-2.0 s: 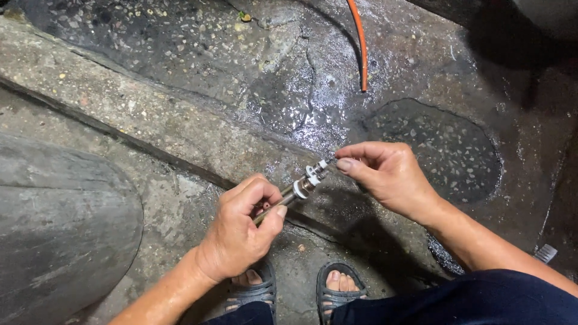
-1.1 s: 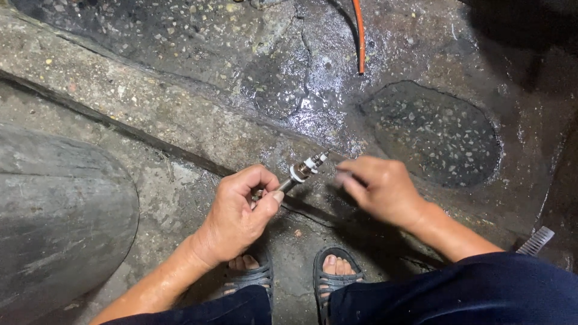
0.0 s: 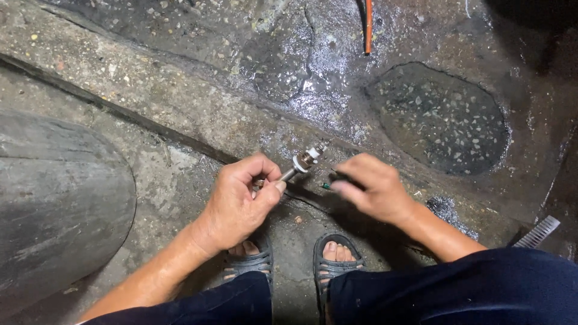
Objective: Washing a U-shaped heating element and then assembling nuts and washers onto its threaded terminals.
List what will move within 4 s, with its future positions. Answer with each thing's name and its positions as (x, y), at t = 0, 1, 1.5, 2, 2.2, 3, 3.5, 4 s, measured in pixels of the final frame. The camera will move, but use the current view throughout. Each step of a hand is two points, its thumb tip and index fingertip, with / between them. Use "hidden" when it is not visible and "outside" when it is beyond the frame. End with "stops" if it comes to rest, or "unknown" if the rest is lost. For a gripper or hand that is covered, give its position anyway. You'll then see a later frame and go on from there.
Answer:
U-shaped metal heating element: (285, 177) (295, 187) stops
left hand: (282, 183)/(278, 187) (289, 195)/(284, 200) (288, 194)/(283, 199) (287, 196)/(283, 199) stops
right hand: (334, 183)/(334, 169) (342, 158)/(338, 152) (343, 158)/(339, 148) (343, 159)/(340, 152) (341, 159)/(338, 153) (342, 159)/(338, 154) (341, 161)/(336, 154) (341, 167)/(337, 157)

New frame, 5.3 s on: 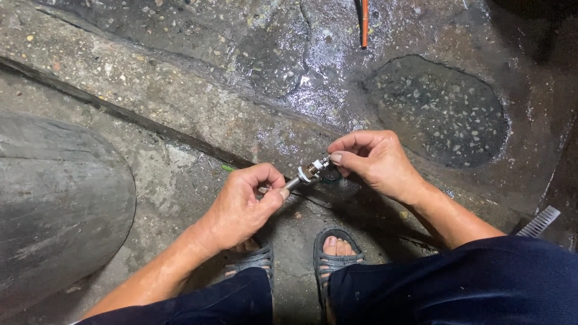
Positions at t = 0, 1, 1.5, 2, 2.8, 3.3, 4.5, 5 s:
right hand: (334, 159)/(331, 152) (334, 159)/(332, 152) (335, 159)/(332, 153) (336, 160)/(333, 153) (337, 161)/(334, 150) (334, 169)/(322, 160) (317, 187)/(308, 171) (317, 182)/(310, 172)

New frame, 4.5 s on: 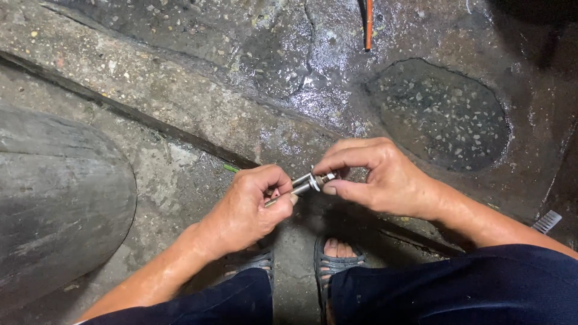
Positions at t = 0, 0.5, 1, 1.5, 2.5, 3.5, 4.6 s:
right hand: (323, 186)/(314, 171) (323, 182)/(316, 171) (332, 172)/(332, 177) (320, 200)/(321, 199) (325, 192)/(316, 171) stops

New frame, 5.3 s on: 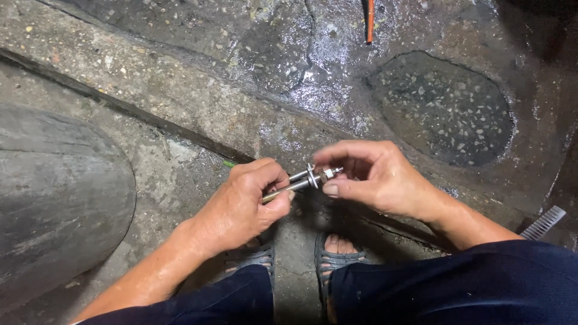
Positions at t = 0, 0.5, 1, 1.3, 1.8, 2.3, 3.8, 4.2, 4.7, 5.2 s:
U-shaped metal heating element: (293, 183) (291, 184) (290, 184) (290, 184) (290, 183) (290, 181) (280, 169) (276, 161) (278, 167) (286, 182)
left hand: (288, 190)/(278, 197) (288, 190)/(275, 197) (288, 190)/(276, 197) (287, 190)/(276, 198) (288, 190)/(276, 198) (288, 187)/(275, 195) (279, 174)/(267, 183) (271, 169)/(261, 179) (262, 177)/(262, 182) (271, 188)/(272, 194)
right hand: (324, 188)/(314, 167) (323, 186)/(312, 166) (323, 189)/(313, 165) (322, 189)/(312, 165) (321, 188)/(310, 166) (320, 186)/(309, 164) (315, 168)/(304, 148) (332, 148)/(328, 131) (337, 154)/(329, 134) (331, 173)/(311, 161)

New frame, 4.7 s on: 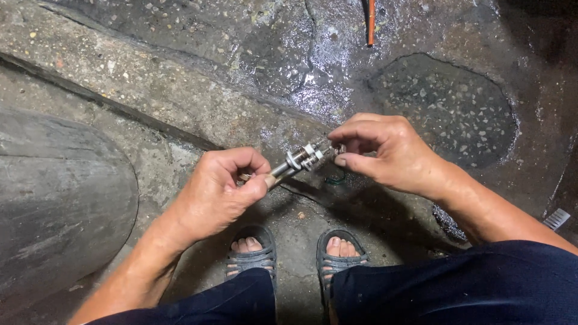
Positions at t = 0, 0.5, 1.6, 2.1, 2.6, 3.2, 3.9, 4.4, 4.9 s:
U-shaped metal heating element: (281, 171) (288, 186) (289, 191) (290, 189) (290, 190) (292, 187) (291, 183) stops
left hand: (265, 181)/(265, 186) (274, 192)/(275, 198) (276, 197)/(279, 203) (275, 194)/(279, 199) (275, 196)/(280, 201) (279, 194)/(282, 197) (280, 190)/(285, 192) (279, 192)/(284, 193) (275, 190)/(280, 190)
right hand: (339, 158)/(332, 138) (333, 177)/(313, 165) (326, 193)/(321, 185) (326, 189)/(322, 183) (323, 189)/(320, 183) (328, 180)/(328, 182) (326, 178)/(328, 178) (326, 167)/(323, 168) (338, 165)/(330, 153)

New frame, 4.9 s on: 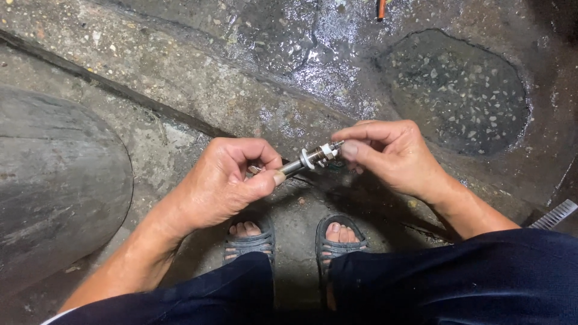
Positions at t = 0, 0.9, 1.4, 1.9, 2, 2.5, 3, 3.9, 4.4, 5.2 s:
right hand: (341, 152)/(334, 139) (329, 162)/(326, 155) (329, 159)/(325, 144) (329, 154)/(327, 149) (332, 153)/(334, 157) (326, 153)/(329, 153) (329, 151)/(332, 155) (344, 135)/(337, 146) (353, 137)/(345, 131) (350, 162)/(353, 164)

